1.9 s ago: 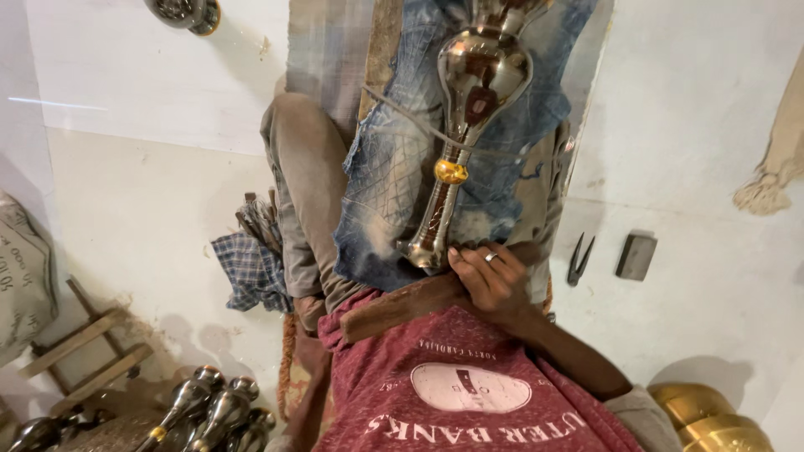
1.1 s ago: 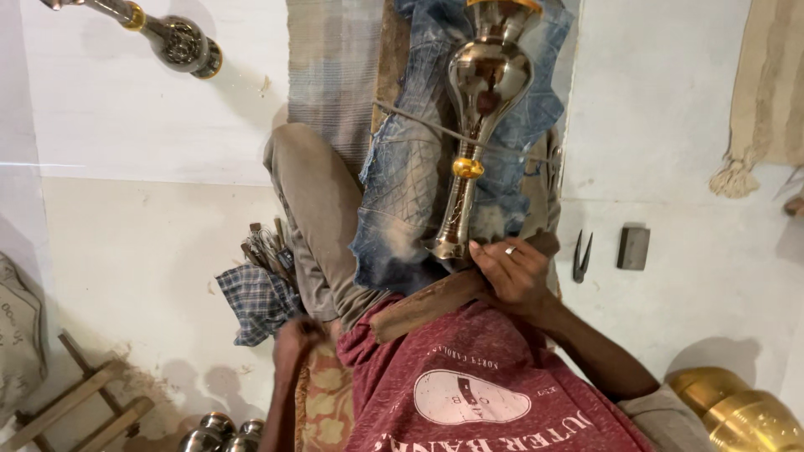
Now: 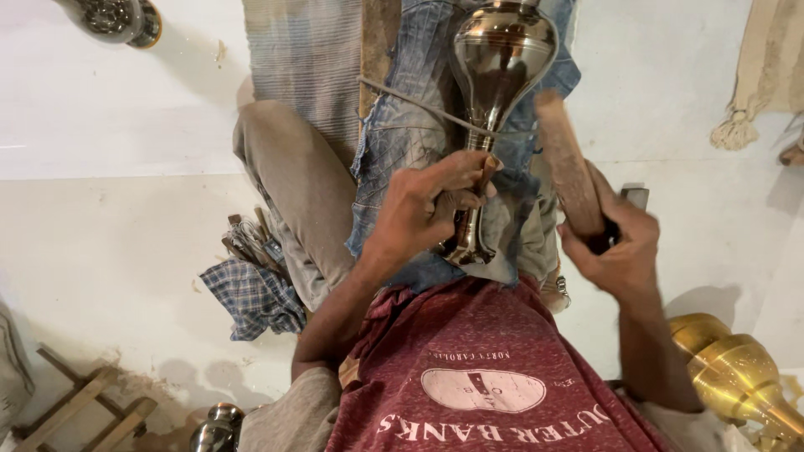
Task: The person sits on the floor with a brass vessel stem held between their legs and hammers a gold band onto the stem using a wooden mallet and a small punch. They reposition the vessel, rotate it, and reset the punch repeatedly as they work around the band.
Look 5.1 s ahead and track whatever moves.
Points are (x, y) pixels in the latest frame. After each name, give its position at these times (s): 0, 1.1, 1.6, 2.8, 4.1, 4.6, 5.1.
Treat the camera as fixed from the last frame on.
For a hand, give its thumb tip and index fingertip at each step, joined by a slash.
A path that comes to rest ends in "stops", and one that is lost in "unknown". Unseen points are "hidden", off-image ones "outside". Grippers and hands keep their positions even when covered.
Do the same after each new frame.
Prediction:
wooden mallet stick: (575, 182) (543, 106) (533, 127) (580, 219) (572, 144) (540, 133) (577, 146)
small metal punch: (485, 176) (447, 186) (457, 179) (485, 201) (462, 188) (456, 191) (472, 190)
left hand: (452, 190)/(492, 155) (440, 190)/(440, 163) (448, 188)/(451, 158) (450, 211)/(492, 196) (453, 207)/(462, 175) (444, 200)/(449, 176) (449, 234)/(467, 175)
right hand: (560, 228)/(580, 170) (615, 129)/(530, 79) (589, 166)/(547, 108) (609, 262)/(618, 205) (599, 204)/(566, 137) (604, 173)/(554, 106) (609, 205)/(576, 153)

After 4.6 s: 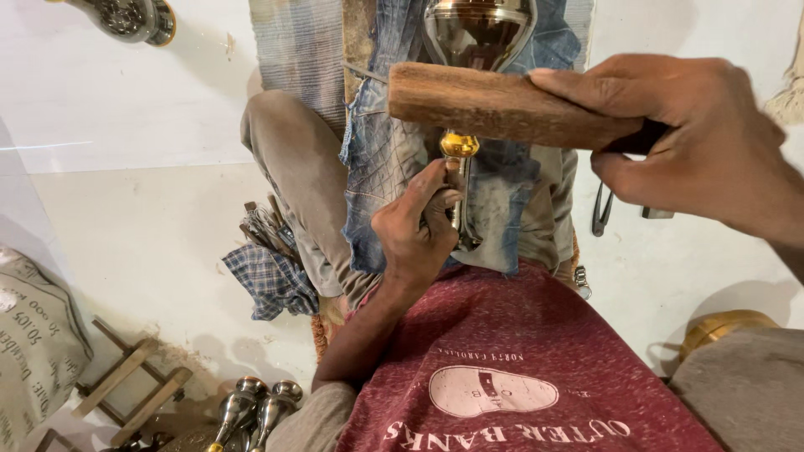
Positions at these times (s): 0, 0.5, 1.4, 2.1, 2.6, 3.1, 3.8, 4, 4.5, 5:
wooden mallet stick: (534, 110) (583, 123) (579, 235) (527, 136) (591, 164) (603, 191) (601, 81) (563, 79) (609, 95) (548, 110)
small metal punch: (452, 176) (470, 175) (506, 189) (448, 175) (477, 188) (476, 173) (461, 171) (444, 171) (445, 140) (450, 154)
left hand: (441, 186)/(442, 160) (447, 221)/(462, 159) (485, 177)/(526, 183) (444, 185)/(445, 150) (457, 202)/(487, 160) (451, 184)/(478, 150) (441, 187)/(453, 145) (434, 198)/(432, 148) (454, 160)/(437, 112) (437, 167)/(439, 131)
right hand: (608, 153)/(547, 80) (621, 188)/(580, 132) (574, 273)/(590, 220) (542, 199)/(556, 129) (658, 216)/(606, 136) (635, 251)/(627, 178) (648, 157)/(588, 81) (659, 126)/(591, 80) (530, 168)/(564, 122) (624, 166)/(588, 89)

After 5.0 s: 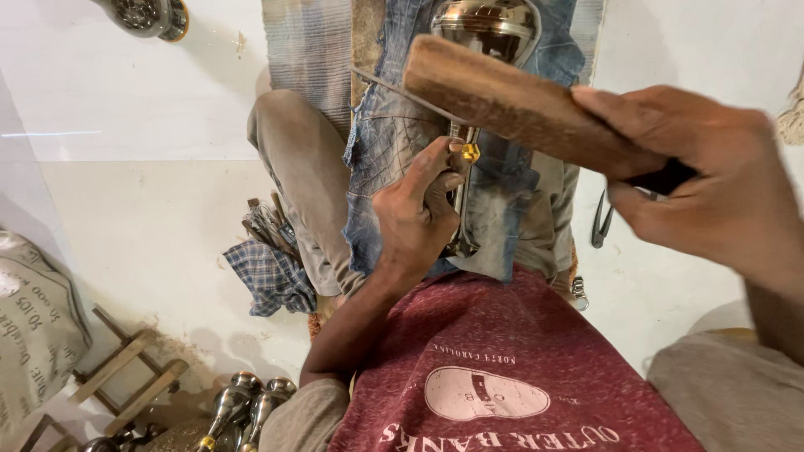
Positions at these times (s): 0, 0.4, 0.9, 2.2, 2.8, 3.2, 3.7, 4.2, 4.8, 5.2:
wooden mallet stick: (553, 121) (593, 118) (587, 194) (534, 98) (519, 73) (574, 117) (564, 121) (616, 227) (561, 193) (556, 147)
small metal punch: (454, 159) (468, 152) (501, 170) (450, 154) (446, 166) (435, 164) (437, 172) (497, 196) (420, 173) (427, 176)
left hand: (441, 172)/(444, 137) (449, 203)/(462, 129) (449, 182)/(495, 162) (440, 165)/(440, 128) (433, 178)/(435, 145) (433, 170)/(429, 145) (436, 169)/(433, 150) (449, 181)/(499, 182) (440, 184)/(435, 170) (423, 190)/(422, 155)
right hand: (627, 179)/(593, 101) (654, 180)/(620, 92) (587, 245)/(607, 179) (592, 161)/(555, 72) (630, 130)/(517, 36) (679, 153)/(582, 96) (642, 189)/(596, 104) (592, 234)/(603, 227) (545, 234)/(580, 190) (576, 173)/(550, 126)

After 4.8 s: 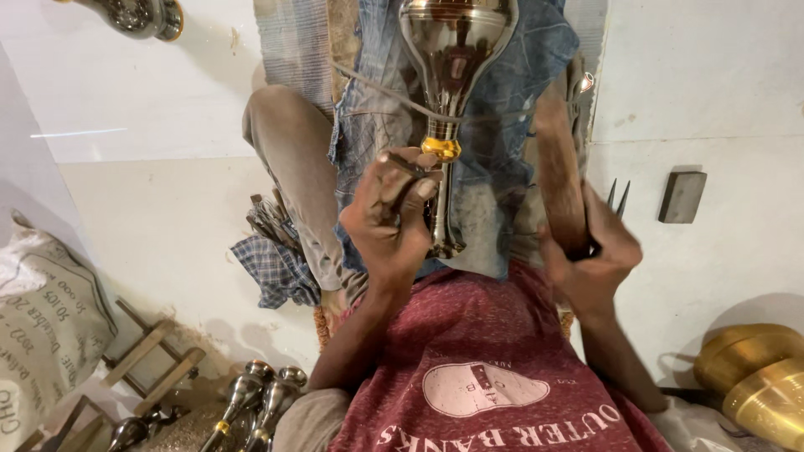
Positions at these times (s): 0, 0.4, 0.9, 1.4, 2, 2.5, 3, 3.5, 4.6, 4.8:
wooden mallet stick: (563, 182) (547, 135) (524, 130) (628, 106) (568, 211) (578, 236) (515, 150) (495, 120) (524, 170) (558, 159)
small metal punch: (404, 167) (412, 170) (413, 178) (448, 177) (490, 181) (459, 171) (414, 173) (414, 179) (435, 185) (439, 185)
left hand: (426, 178)/(420, 163) (411, 184)/(404, 149) (407, 190)/(403, 165) (421, 216)/(443, 156) (445, 185)/(475, 169) (427, 163)/(484, 157) (400, 179)/(407, 151) (405, 193)/(407, 167) (403, 223)/(419, 195) (410, 217)/(429, 169)
right hand: (546, 226)/(582, 179) (571, 162)/(538, 113) (610, 156)/(533, 109) (639, 196)/(640, 101) (564, 268)/(575, 223) (546, 276)/(574, 236) (552, 189)/(548, 130) (604, 144)/(508, 105) (601, 201)/(555, 170) (616, 193)/(586, 148)

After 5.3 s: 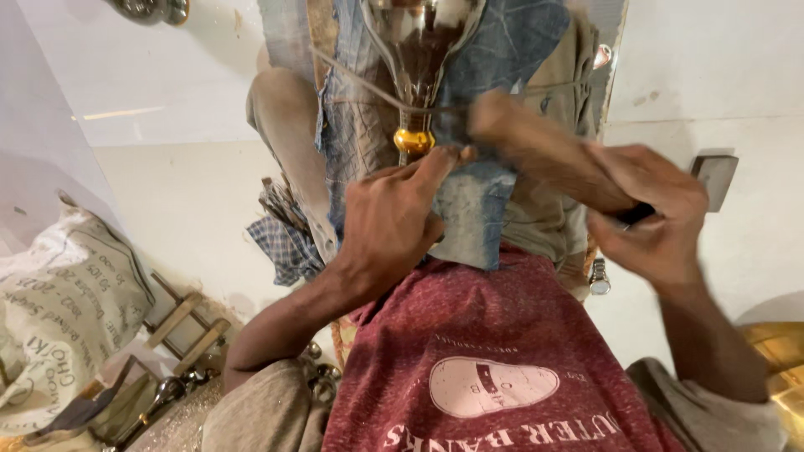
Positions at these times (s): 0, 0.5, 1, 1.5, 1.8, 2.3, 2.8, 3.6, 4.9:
wooden mallet stick: (565, 163) (549, 222) (535, 164) (515, 137) (500, 142) (559, 179) (573, 176) (574, 194) (561, 146)
small metal punch: (460, 158) (489, 180) (394, 171) (420, 176) (418, 178) hidden hidden (473, 173) (451, 183)
left hand: (425, 207)/(454, 155) (437, 176)/(471, 175) (401, 178)/(396, 167) (410, 198)/(412, 147) (411, 200)/(407, 167) (410, 213)/(408, 175) (407, 214)/(423, 175) (432, 207)/(455, 168) (433, 219)/(437, 172)
right hand: (598, 206)/(591, 151) (550, 267)/(568, 215) (536, 211)/(557, 152) (615, 170)/(530, 121) (614, 184)/(511, 123) (664, 234)/(596, 171) (616, 223)/(599, 192) (588, 237)/(607, 178) (609, 195)/(578, 125)

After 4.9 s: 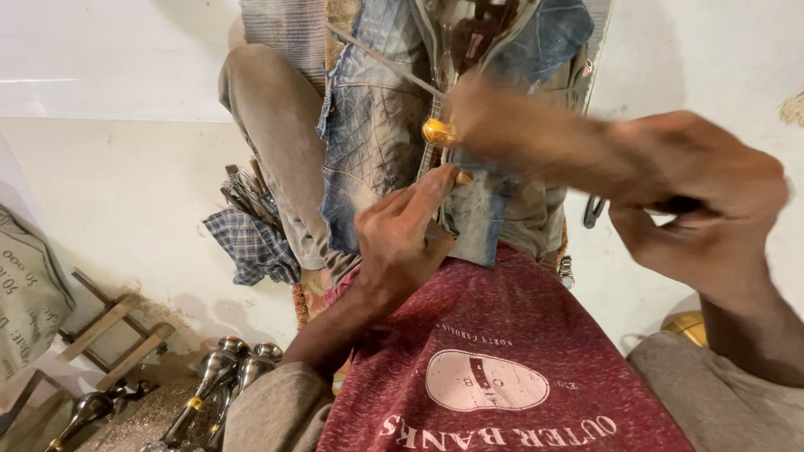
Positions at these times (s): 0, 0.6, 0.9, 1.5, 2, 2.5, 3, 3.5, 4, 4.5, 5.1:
dark shiny metal vase with gold band: (467, 40) (467, 40) (469, 39) (482, 31) (474, 34) (482, 33) (482, 33) (482, 33) (491, 23) (478, 47) (470, 56)
wooden mallet stick: (578, 148) (480, 278) (454, 281) (477, 267) (466, 295) (612, 210) (612, 275) (603, 333) (470, 274) (440, 286) (651, 248)
small metal punch: (457, 180) (342, 174) (396, 157) (391, 156) (467, 151) (504, 195) (513, 223) (498, 247) (384, 164) (424, 137) (448, 161)
left hand: (434, 215)/(447, 167) (358, 176)/(352, 161) (419, 176)/(399, 141) (405, 170)/(396, 134) (465, 173)/(473, 125) (456, 188)/(517, 180) (485, 190)/(517, 216) (482, 210)/(498, 236) (405, 181)/(394, 154) (440, 160)/(436, 123) (430, 168)/(448, 144)
right hand: (615, 197)/(602, 129) (483, 260)/(490, 230) (473, 244)/(476, 225) (476, 237)/(495, 221) (475, 239)/(487, 233) (543, 253)/(564, 230) (611, 293)/(625, 289) (606, 305)/(612, 310) (481, 236)/(500, 219) (455, 241)/(466, 252) (529, 212)/(554, 190)

